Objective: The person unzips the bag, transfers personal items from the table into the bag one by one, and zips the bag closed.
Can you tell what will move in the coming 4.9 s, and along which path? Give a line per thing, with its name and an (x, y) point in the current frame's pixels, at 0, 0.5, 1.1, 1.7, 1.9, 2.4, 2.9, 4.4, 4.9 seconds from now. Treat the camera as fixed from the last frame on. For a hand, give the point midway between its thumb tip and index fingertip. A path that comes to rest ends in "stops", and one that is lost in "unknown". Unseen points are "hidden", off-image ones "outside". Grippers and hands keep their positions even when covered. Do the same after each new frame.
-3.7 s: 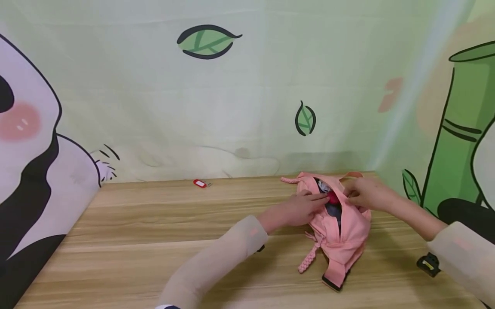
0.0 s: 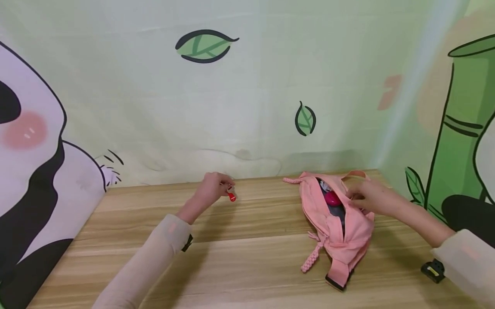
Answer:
red key tag: (232, 197) (234, 192) (248, 189) (294, 196) (309, 200) (335, 205) (333, 209) hidden hidden
left hand: (231, 183) (232, 183) (245, 182) (286, 187) (299, 190) (323, 200) (323, 205) (308, 203) (302, 188)
right hand: (336, 198) (336, 199) (336, 199) (336, 197) (336, 197) (337, 196) (334, 198) (320, 191) (312, 189)

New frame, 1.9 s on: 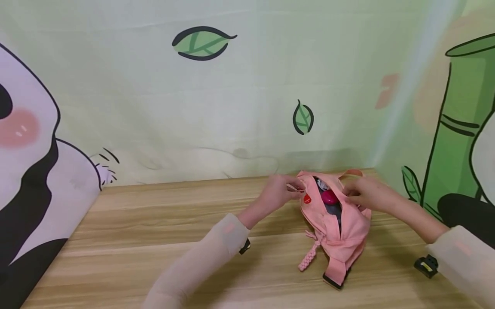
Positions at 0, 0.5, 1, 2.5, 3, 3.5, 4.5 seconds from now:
red key tag: (307, 199) (333, 203) (331, 208) hidden hidden hidden hidden
left hand: (297, 189) (321, 199) (321, 203) (305, 201) (300, 187) (301, 174) (294, 173)
right hand: (334, 196) (334, 195) (331, 197) (318, 190) (309, 188) (306, 191) (306, 190)

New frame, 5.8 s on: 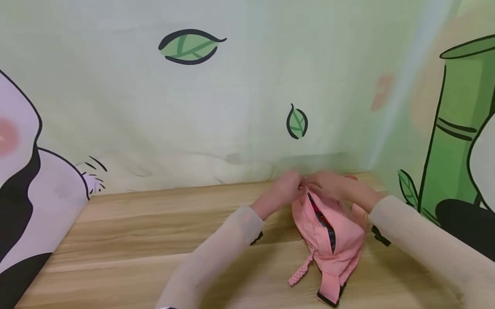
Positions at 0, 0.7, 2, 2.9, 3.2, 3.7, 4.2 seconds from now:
left hand: (296, 189) (296, 199) (306, 230) unknown

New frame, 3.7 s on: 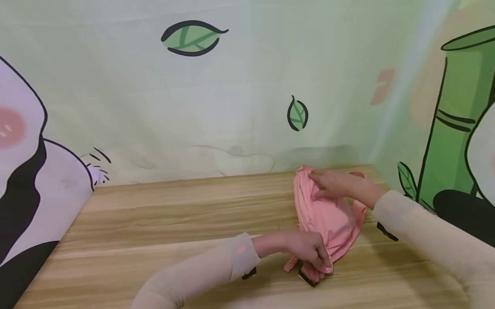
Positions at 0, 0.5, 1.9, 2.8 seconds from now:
pink waist bag: (327, 219) (327, 215) (326, 217) (314, 216)
left hand: (318, 263) (323, 237) (313, 205) (309, 206)
right hand: (302, 183) (311, 173) (306, 177) (304, 182)

